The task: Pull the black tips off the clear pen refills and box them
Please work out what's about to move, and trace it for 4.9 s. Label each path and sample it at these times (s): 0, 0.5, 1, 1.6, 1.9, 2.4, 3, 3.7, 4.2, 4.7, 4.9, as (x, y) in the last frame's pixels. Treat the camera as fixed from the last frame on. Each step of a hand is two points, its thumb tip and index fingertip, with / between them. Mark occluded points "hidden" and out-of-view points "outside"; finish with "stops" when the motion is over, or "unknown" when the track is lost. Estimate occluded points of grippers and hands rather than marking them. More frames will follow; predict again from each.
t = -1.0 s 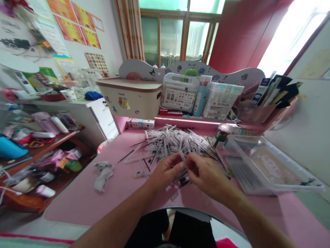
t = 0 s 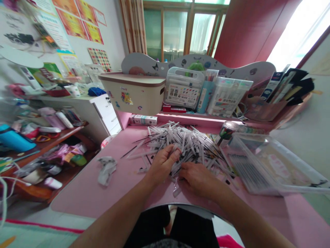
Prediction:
clear pen barrel: (174, 148) (176, 149) (181, 151) (187, 162) (177, 134) (170, 136) (168, 137) (170, 141) (183, 152) (184, 155) (184, 155)
thin pen refill: hidden (188, 160) (211, 170) (209, 168) hidden hidden hidden hidden hidden hidden hidden
left hand: (179, 151)/(180, 155) (177, 150)/(181, 149) (179, 155)/(185, 153) (185, 162)/(192, 161) (176, 149)/(176, 136) (174, 146)/(175, 137) (171, 143)/(168, 134) (174, 146)/(173, 139) (182, 159)/(188, 153) stops
right hand: (182, 179)/(182, 181) (189, 160)/(189, 159) (193, 154)/(194, 155) (192, 158)/(191, 157) (189, 156)/(190, 163) (186, 175)/(181, 177) (193, 167)/(186, 168) (192, 172)/(190, 176) (192, 152)/(191, 150) (190, 156)/(188, 153) (189, 156)/(187, 154)

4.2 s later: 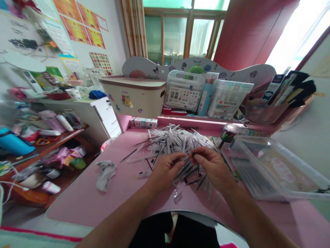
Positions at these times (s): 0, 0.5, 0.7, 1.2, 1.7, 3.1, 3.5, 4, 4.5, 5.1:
clear pen barrel: (184, 156) (185, 159) (185, 159) (187, 161) (186, 160) (162, 142) (158, 143) (177, 152) stops
left hand: (183, 163)/(189, 157) (184, 164)/(190, 159) (183, 164)/(189, 159) (185, 166)/(192, 163) (183, 165)/(189, 161) (165, 146)/(167, 145) (165, 143)/(162, 144) (167, 143)/(164, 147) (171, 144)/(168, 147) (175, 147)/(174, 152)
right hand: (193, 156)/(192, 153) (191, 160)/(189, 156) (190, 160)/(188, 158) (193, 157)/(196, 171) (191, 158)/(192, 165) (182, 194)/(181, 195) (185, 196)/(182, 202) (195, 157)/(198, 156) (191, 157)/(195, 157) (188, 159)/(190, 161)

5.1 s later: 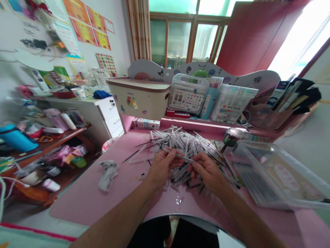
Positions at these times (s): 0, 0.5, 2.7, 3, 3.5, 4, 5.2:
left hand: (179, 150)/(177, 154) (180, 151)/(178, 155) (177, 152)/(175, 148) (170, 145)/(168, 140) (162, 144)/(163, 144) (170, 154)/(172, 154) (172, 152)/(172, 155)

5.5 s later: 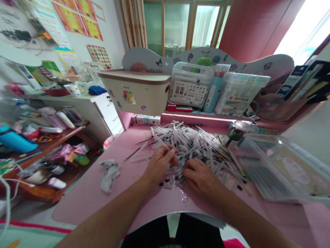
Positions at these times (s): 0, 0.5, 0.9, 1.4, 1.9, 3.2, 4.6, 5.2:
clear pen barrel: (164, 145) (168, 148) (169, 148) (170, 150) (169, 149) (171, 151) (177, 155) (177, 156)
left hand: (177, 150)/(176, 153) (180, 151)/(177, 153) (177, 147)/(175, 151) (182, 153)/(178, 155) (177, 150)/(175, 150) (175, 149)/(177, 152) (184, 156)/(183, 155) (186, 158)/(184, 156)
right hand: (186, 174)/(184, 180) (201, 168)/(197, 168) (195, 171)/(189, 169) (193, 167)/(188, 166) (209, 161)/(205, 161) (194, 181)/(195, 183) (194, 163)/(197, 162) (200, 158)/(199, 169)

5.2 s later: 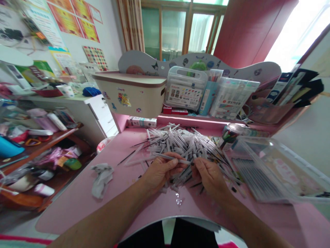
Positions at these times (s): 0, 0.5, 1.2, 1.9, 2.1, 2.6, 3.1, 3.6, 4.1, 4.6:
clear pen barrel: (172, 158) (173, 159) (172, 159) (172, 159) (172, 159) (173, 163) (189, 153) (197, 158) (180, 160) (178, 162)
left hand: (181, 161)/(179, 159) (181, 161)/(179, 159) (182, 162)/(180, 159) (182, 164)/(181, 161) (182, 164)/(181, 161) (183, 171)/(184, 168) (159, 193)/(163, 193) (161, 191)/(165, 191) (171, 151)/(168, 148) (172, 153)/(170, 154)
right hand: (194, 161)/(193, 172) (194, 162)/(192, 166) (193, 162)/(192, 170) (192, 162)/(193, 171) (191, 163)/(192, 170) (186, 173)/(182, 169) (192, 166)/(190, 163) (195, 172)/(194, 173) (188, 172)/(180, 166) (188, 174)/(179, 172)

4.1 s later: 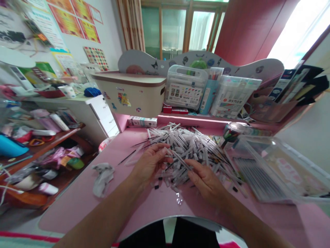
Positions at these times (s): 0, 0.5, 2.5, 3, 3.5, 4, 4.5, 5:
crumpled white tissue: (103, 178) (103, 178) (103, 178) (104, 178) (104, 177) (173, 218) (188, 196) (182, 203)
left hand: (171, 150)/(169, 147) (172, 152)/(170, 154) (171, 157)/(172, 158) (126, 177)/(127, 171) (103, 186)/(107, 182) (160, 227)/(172, 226) (193, 217)/(197, 209) (179, 222)/(188, 214)
right hand: (188, 172)/(180, 165) (188, 173)/(179, 172) (274, 146)/(273, 139) (267, 154)/(265, 156) (251, 173)/(239, 164) (205, 179)/(200, 178) (185, 182)/(182, 188) (175, 194)/(175, 193)

